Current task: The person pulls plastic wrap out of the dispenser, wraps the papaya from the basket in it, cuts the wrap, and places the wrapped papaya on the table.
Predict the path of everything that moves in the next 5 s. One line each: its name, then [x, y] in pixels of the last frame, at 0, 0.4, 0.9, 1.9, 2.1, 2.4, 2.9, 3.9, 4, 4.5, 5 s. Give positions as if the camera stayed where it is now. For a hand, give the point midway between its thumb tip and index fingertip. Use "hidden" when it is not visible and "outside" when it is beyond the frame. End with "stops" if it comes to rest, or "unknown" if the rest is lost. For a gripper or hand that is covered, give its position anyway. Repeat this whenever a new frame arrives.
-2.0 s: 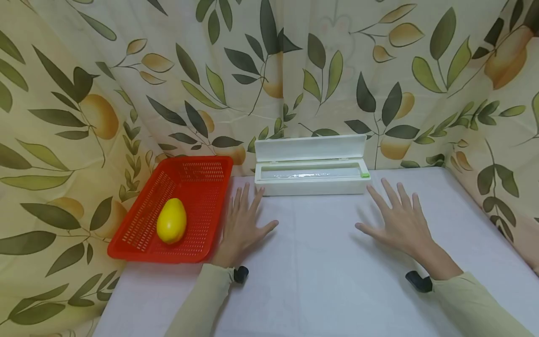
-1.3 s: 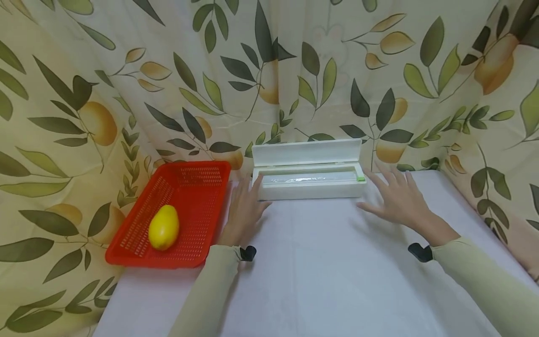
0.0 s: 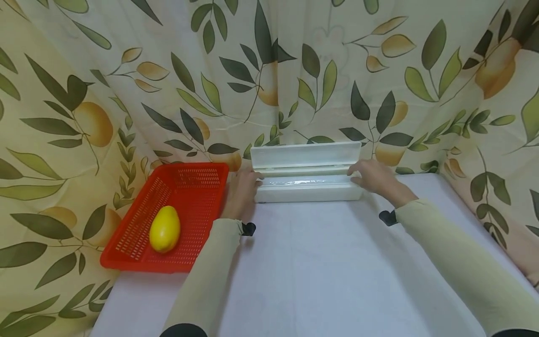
clear plastic wrap: [305, 182] [305, 181] [306, 181] [307, 175] [307, 173] [307, 171] [308, 166] [310, 158] [310, 158] [311, 154] [313, 150]
left hand: [272, 181] [269, 181] [273, 181] [271, 169] [269, 166] [267, 162] [264, 154] [259, 137] [259, 135] [256, 128] [252, 123]
right hand: [359, 178] [360, 177] [360, 177] [363, 168] [365, 165] [368, 160] [372, 151] [384, 133] [384, 131] [392, 124] [402, 118]

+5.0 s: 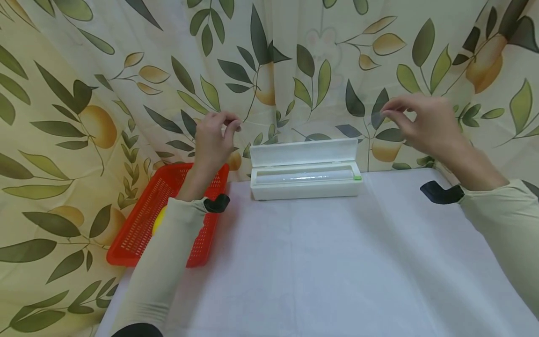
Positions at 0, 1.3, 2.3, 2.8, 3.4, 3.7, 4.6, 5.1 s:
clear plastic wrap: [308, 146] [313, 187] [313, 242] stops
left hand: [249, 122] [239, 192] [264, 288] [266, 294] [267, 300] [267, 301] [243, 249] [196, 190]
right hand: [393, 114] [428, 192] [395, 300] [387, 305] [379, 297] [377, 288] stops

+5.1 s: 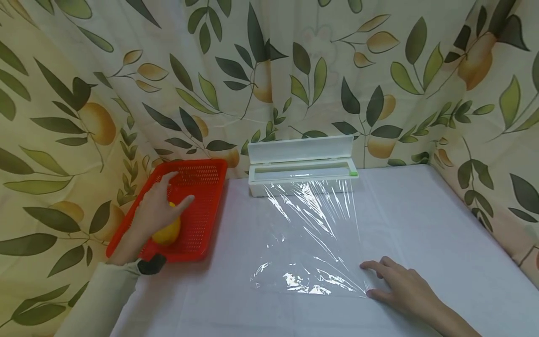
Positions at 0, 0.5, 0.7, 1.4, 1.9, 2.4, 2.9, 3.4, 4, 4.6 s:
yellow papaya: [167, 229] [167, 229] [167, 223] [170, 222] [172, 205] [176, 172] [204, 163] [245, 167] [299, 204] [313, 231]
left hand: [194, 186] [174, 205] [174, 214] [179, 219] [181, 200] [186, 172] [213, 164] [254, 169] [305, 206] [321, 232]

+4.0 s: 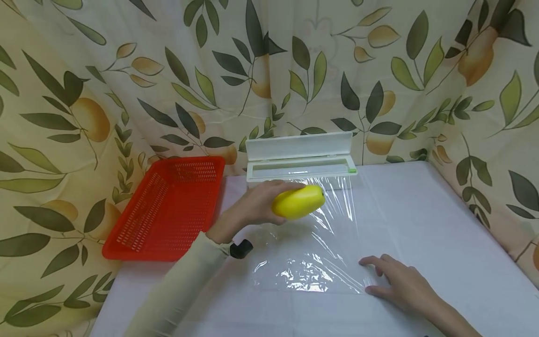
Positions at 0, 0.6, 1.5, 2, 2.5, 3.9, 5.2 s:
yellow papaya: [299, 202] [313, 228] [312, 235] [311, 236] [308, 235] [304, 226] [304, 226]
clear plastic wrap: [306, 235] [307, 236] [307, 235] [308, 236] [307, 236] [307, 235] [308, 216]
left hand: [304, 204] [320, 229] [318, 236] [318, 235] [305, 232] [263, 281] [266, 226]
right hand: [371, 278] [371, 277] [370, 276] [370, 277] [373, 287] [380, 284] [379, 231]

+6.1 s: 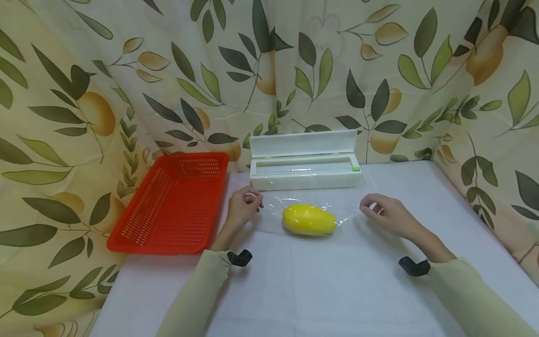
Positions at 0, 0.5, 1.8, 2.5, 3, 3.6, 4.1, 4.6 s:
left hand: [271, 196] [271, 198] [272, 203] [269, 209] [269, 212] [269, 206] [294, 217] [306, 222]
right hand: [370, 209] [365, 209] [365, 209] [365, 210] [366, 210] [363, 205] [346, 214] [334, 222]

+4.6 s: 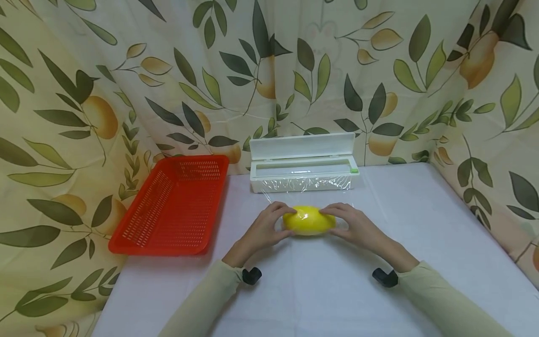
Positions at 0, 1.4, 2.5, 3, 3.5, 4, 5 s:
yellow papaya: [309, 221] [309, 210] [308, 206] [308, 200] [308, 196] stops
clear plastic wrap: [307, 209] [307, 202] [307, 199] [307, 195] [307, 192] stops
left hand: [305, 223] [307, 203] [305, 203] [305, 195] [306, 192] stops
right hand: [333, 222] [331, 204] [329, 207] [329, 198] [329, 194] [329, 192] [353, 172]

